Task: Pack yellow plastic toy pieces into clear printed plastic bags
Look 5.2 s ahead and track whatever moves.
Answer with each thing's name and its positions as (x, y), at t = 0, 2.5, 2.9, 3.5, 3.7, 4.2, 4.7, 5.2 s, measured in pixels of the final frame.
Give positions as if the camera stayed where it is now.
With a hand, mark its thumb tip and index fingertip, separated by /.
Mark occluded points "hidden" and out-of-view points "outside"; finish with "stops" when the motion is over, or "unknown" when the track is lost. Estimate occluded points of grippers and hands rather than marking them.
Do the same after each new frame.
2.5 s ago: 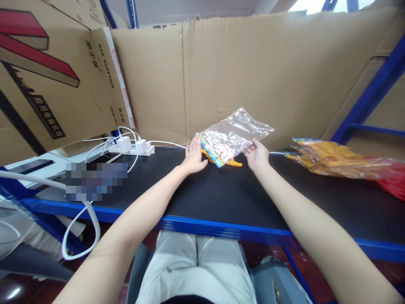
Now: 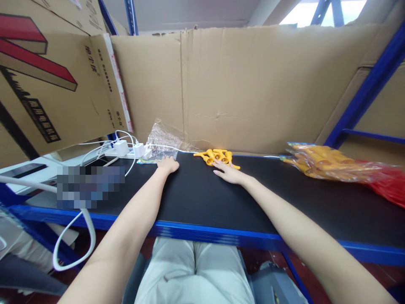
clear printed plastic bag: (320, 158) (248, 140) (220, 152) (208, 149) (207, 154) (208, 153) (217, 147) (217, 140)
left hand: (176, 163)/(174, 159) (189, 163)/(191, 153) unknown
right hand: (214, 172)/(211, 165) (255, 128)/(241, 142) (236, 140)/(225, 154) (213, 155)/(216, 137) (211, 163)/(209, 143) (222, 153)/(219, 154) (226, 139)/(224, 139) (225, 123)/(227, 126)

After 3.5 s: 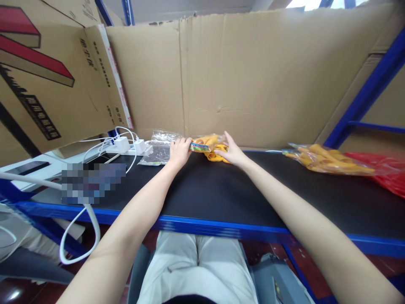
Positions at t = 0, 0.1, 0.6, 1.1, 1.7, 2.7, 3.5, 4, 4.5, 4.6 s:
clear printed plastic bag: (209, 144) (208, 149) (209, 148) (218, 142) (218, 134) (220, 127) (209, 133) (203, 142) (211, 145) (209, 147)
left hand: (190, 150)/(192, 142) (192, 152)/(193, 146) (195, 155)/(191, 152) (203, 141)/(203, 142) (204, 131)/(202, 126) (205, 125)/(207, 127) (192, 125)/(191, 129) (188, 137)/(190, 139) (189, 135)/(192, 143) (189, 135)/(192, 143)
right hand: (215, 150)/(217, 132) (212, 158)/(210, 138) (224, 147)/(220, 149) (227, 133)/(226, 134) (226, 116)/(228, 119) (231, 113)/(234, 116) (242, 128)/(228, 132) (229, 137)/(229, 139) stops

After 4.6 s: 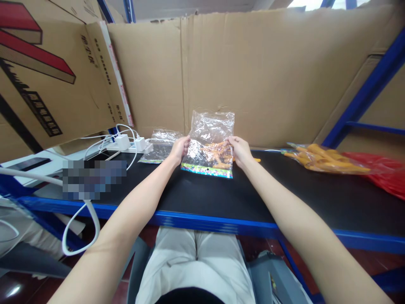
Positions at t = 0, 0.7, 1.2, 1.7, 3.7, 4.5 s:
clear printed plastic bag: (209, 145) (208, 148) (210, 144) (218, 137) (166, 145) (161, 146)
left hand: (189, 133)/(192, 141) (191, 135)/(187, 143) (187, 134)/(188, 141) (197, 141)/(194, 150) (170, 166)/(174, 162) (179, 161)/(182, 159)
right hand: (228, 136)/(228, 140) (225, 139)/(223, 143) (228, 136)/(226, 138) (239, 131)/(236, 134) (214, 161)/(215, 164) (215, 165)/(215, 163)

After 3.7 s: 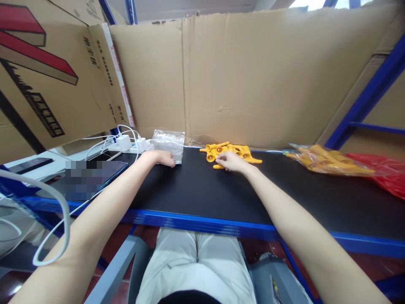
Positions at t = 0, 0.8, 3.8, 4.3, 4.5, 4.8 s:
clear printed plastic bag: (327, 159) (327, 159) (262, 131) (219, 142) (221, 142) (213, 146)
left hand: (171, 167)/(175, 163) (180, 162)/(182, 160) (198, 156)/(196, 148) unknown
right hand: (215, 162)/(216, 165) (216, 166)/(216, 164) (266, 122)/(250, 132) (237, 131)/(227, 142) (238, 131)/(230, 143) (225, 142)/(220, 145)

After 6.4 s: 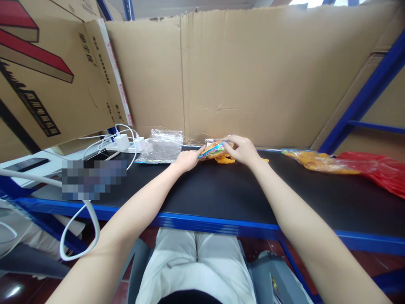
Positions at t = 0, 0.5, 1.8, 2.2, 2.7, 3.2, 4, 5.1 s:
clear printed plastic bag: (213, 148) (211, 147) (214, 144) (215, 142) (212, 145) (209, 139) (210, 142) (231, 127)
left hand: (199, 158)/(206, 145) (194, 153)/(200, 144) (204, 155)/(207, 143) (199, 143)/(198, 135) (200, 144)/(203, 149) (203, 146)/(201, 142) (201, 142)/(201, 147) (211, 160)/(207, 146)
right hand: (225, 144)/(223, 146) (221, 146)/(216, 147) (231, 132)/(228, 134) (226, 136)/(224, 137) (222, 140)/(221, 139) (224, 139)/(223, 142) (224, 136)/(224, 138) (243, 123)/(240, 128)

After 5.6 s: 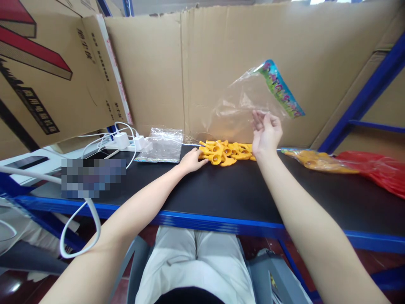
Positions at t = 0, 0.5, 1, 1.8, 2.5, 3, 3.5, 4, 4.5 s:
clear printed plastic bag: (253, 100) (226, 116) (224, 129) (215, 132) (213, 141) (216, 138) (216, 127) (212, 129) (211, 127)
left hand: (209, 161)/(205, 154) (211, 160)/(211, 156) (215, 165)/(211, 157) (198, 135)/(200, 140) (192, 132)/(191, 141) (190, 132)/(188, 143) (189, 129)/(188, 139) (188, 131)/(186, 139) (186, 129)/(185, 138)
right hand: (268, 115)/(256, 111) (243, 128)/(240, 121) (243, 128)/(241, 126) (232, 140)/(237, 129) (230, 131)/(231, 141) (238, 126)/(233, 127) (241, 124)/(234, 129) (234, 129)/(231, 134) (234, 128)/(231, 135)

